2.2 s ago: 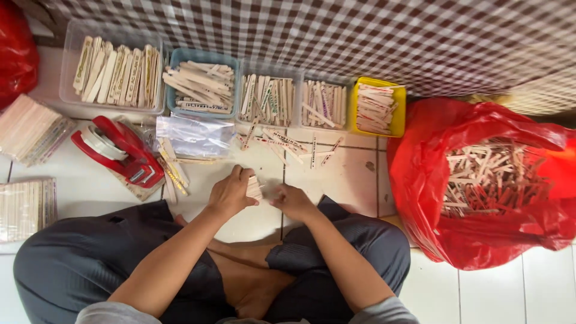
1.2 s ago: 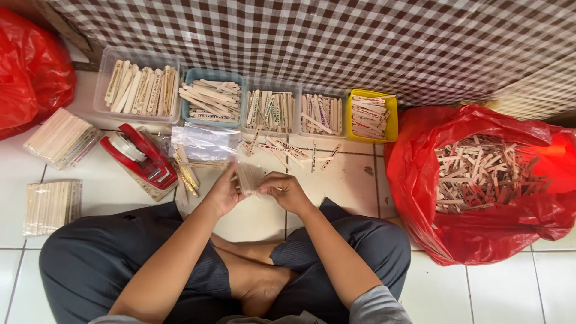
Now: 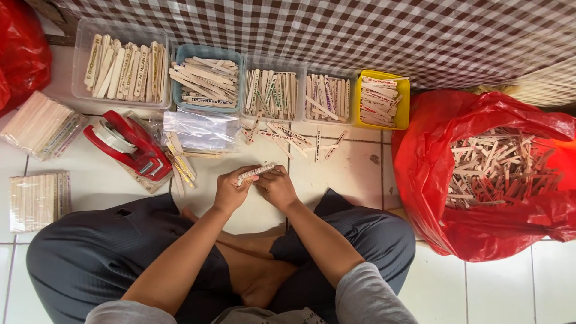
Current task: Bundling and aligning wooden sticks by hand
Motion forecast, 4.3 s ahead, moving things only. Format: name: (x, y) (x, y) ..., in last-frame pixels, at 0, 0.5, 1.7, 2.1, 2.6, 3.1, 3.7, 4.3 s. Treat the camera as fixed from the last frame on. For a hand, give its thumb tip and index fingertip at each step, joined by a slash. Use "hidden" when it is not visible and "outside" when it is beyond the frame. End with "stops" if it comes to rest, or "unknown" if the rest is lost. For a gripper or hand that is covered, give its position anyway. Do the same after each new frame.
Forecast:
single plastic-wrapped pack of wooden sticks: (255, 173) (253, 175) (239, 160) (239, 158) (249, 171) (270, 180) (257, 172) (255, 163)
left hand: (260, 174)/(258, 169) (258, 176)/(257, 172) (245, 148)/(236, 147) (240, 141)/(227, 129) (232, 143)/(215, 141) (261, 178)/(261, 165) (248, 168)/(234, 155) (250, 166)/(246, 164)
right hand: (256, 183)/(255, 183) (255, 185)/(254, 184) (243, 188)/(246, 186) (244, 186)/(247, 183) (259, 168)/(259, 168) (275, 168)/(271, 156) (273, 164)/(279, 153) (270, 162)/(271, 160)

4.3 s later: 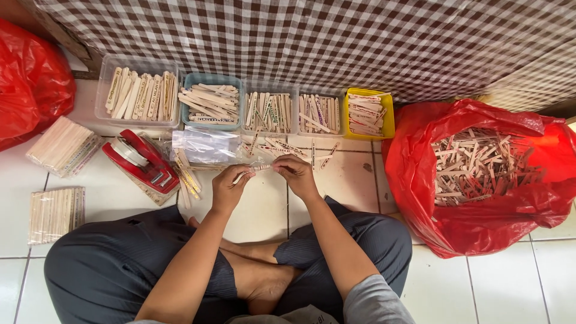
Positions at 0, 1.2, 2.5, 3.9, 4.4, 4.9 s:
single plastic-wrapped pack of wooden sticks: (258, 169) (260, 171) (263, 165) (254, 185) (245, 178) (249, 174)
left hand: (253, 172)/(249, 170) (251, 171)/(253, 166) (259, 168)/(253, 169) (261, 178)/(259, 167) (241, 156)/(240, 157) (235, 161)/(233, 157)
right hand: (272, 168)/(272, 166) (269, 168)/(267, 163) (274, 170)/(271, 167) (261, 176)/(261, 167) (250, 185)/(251, 182) (254, 190)/(252, 177)

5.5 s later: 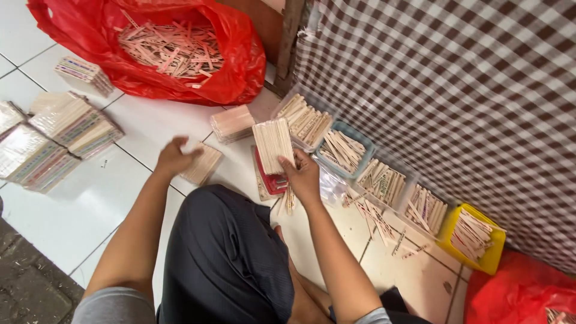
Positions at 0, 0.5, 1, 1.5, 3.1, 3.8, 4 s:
single plastic-wrapped pack of wooden sticks: (274, 146) (297, 179) (385, 223) (447, 254) (395, 228) (378, 246) (398, 238)
stack of wrapped wooden stick packs: (202, 164) (212, 161) (318, 187) (367, 231) (365, 232) (313, 228) (362, 231)
left hand: (203, 152)/(187, 141) (220, 172)/(203, 155) (302, 181)/(343, 182) (356, 229)/(381, 219) (359, 249)/(357, 213) (345, 242)/(333, 190) (352, 258)/(363, 219)
right hand: (279, 157)/(280, 148) (302, 190)/(303, 181) (390, 241)/(392, 229) (449, 273)/(460, 264) (392, 245)/(405, 244) (387, 265)/(402, 266) (396, 252)/(413, 248)

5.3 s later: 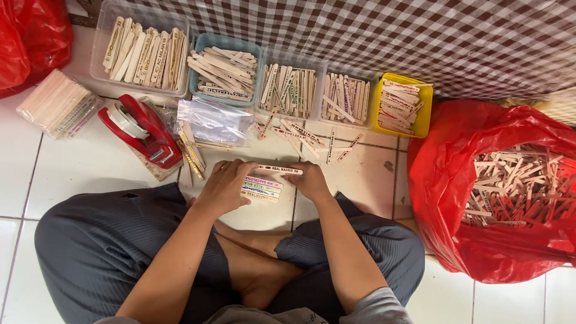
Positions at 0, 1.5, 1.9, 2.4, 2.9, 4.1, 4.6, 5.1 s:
single plastic-wrapped pack of wooden sticks: (277, 169) (281, 163) (280, 158) (273, 171) (261, 186) (249, 190) (242, 190) (239, 195)
stack of wrapped wooden stick packs: (260, 188) (261, 191) (261, 191) (261, 191) (254, 197) (243, 202) (241, 203) (240, 207)
left hand: (248, 204)/(255, 165) (257, 178)/(264, 171) (257, 178)/(262, 171) (257, 179)/(261, 174) (253, 179)/(253, 177) (248, 186)/(244, 181) (246, 188)/(242, 177) (242, 191)/(237, 182)
right hand: (288, 180)/(284, 169) (292, 189)/(295, 164) (283, 176)/(296, 155) (279, 178)/(273, 167) (262, 222)/(260, 177) (257, 217)/(258, 189) (258, 218)/(256, 190) (259, 221)/(252, 193)

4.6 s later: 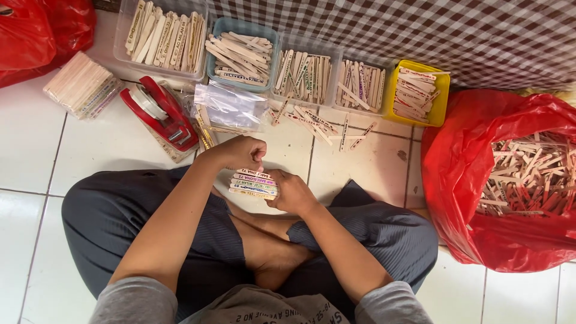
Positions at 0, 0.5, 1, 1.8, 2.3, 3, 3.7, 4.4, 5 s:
single plastic-wrapped pack of wooden sticks: (254, 174) (252, 178) (249, 184) (265, 178) (267, 145) (280, 162) (271, 149) (269, 137) (277, 152)
stack of wrapped wooden stick packs: (253, 186) (252, 191) (252, 197) (264, 190) (272, 161) (295, 167) (287, 157) (261, 151) (253, 167)
left hand: (258, 171)/(255, 160) (255, 175)/(250, 165) (255, 180)/(249, 172) (256, 202)/(252, 179) (288, 178)/(255, 165) (298, 182)/(274, 155) (292, 182)/(265, 151) (238, 156)/(242, 145) (264, 157)/(229, 129)
right hand: (269, 202)/(267, 174) (270, 205)/(264, 177) (270, 209)/(263, 182) (271, 212)/(272, 168) (281, 169)/(272, 152) (311, 149)/(285, 149) (309, 144)/(287, 135) (272, 171)/(292, 142) (276, 169)/(291, 134)

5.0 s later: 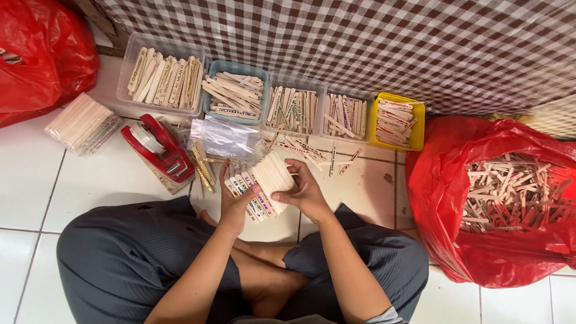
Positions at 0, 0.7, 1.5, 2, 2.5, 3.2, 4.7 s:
single plastic-wrapped pack of wooden sticks: (273, 180) (311, 165) (269, 192) (270, 194) (271, 191) (270, 194) (263, 195)
left hand: (260, 186)/(226, 160) (259, 180)/(223, 166) (255, 186)/(256, 180) (264, 184)/(239, 175) (268, 184)/(245, 174) (270, 187)/(248, 177) (262, 181)/(255, 175)
right hand: (273, 197)/(285, 163) (319, 172)/(322, 165) (280, 191)/(282, 196) (268, 188)/(264, 181) (271, 184)/(264, 178) (267, 224)/(266, 188) (265, 191)/(267, 193)

